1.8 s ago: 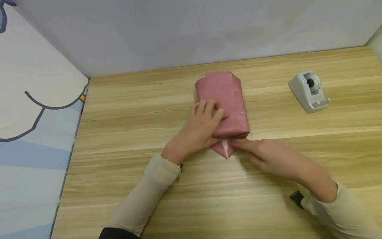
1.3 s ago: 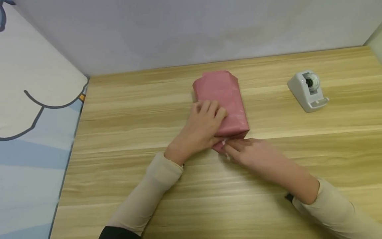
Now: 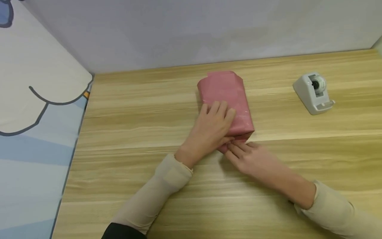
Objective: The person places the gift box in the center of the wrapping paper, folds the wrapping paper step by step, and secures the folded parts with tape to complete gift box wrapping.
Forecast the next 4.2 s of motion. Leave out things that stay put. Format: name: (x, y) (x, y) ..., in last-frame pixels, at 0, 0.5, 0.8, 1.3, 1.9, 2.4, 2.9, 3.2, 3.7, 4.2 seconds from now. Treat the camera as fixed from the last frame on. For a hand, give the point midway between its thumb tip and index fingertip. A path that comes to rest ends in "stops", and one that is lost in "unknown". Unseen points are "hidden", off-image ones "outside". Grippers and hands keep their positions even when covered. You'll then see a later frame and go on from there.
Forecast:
right hand: (225, 151) (228, 141) (230, 137) (231, 129) (233, 122) (236, 123) (239, 121) (243, 133) stops

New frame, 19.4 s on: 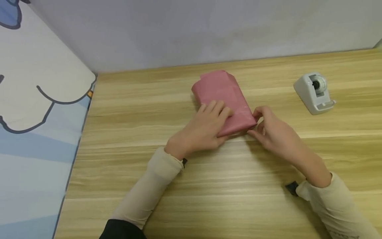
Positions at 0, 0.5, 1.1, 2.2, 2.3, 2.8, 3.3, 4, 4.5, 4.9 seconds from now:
gift box in pink wrapping paper: (224, 104) (224, 106) (228, 106) (240, 136) (240, 136) (240, 135) (241, 135) (240, 133) (239, 131) (238, 131)
left hand: (225, 126) (196, 104) (208, 116) (213, 149) (214, 147) (219, 136) (218, 132) (218, 124) (217, 122) (217, 117)
right hand: (245, 124) (249, 109) (245, 117) (249, 145) (248, 146) (244, 140) (251, 137) (250, 121) (250, 118) (250, 116)

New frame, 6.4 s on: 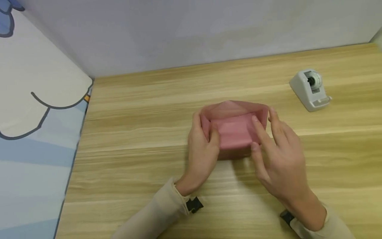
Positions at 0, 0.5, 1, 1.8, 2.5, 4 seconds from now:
left hand: (211, 119) (211, 120) (210, 121) (210, 119) (211, 120) (196, 112)
right hand: (248, 131) (243, 131) (245, 132) (246, 120) (221, 139) (216, 137)

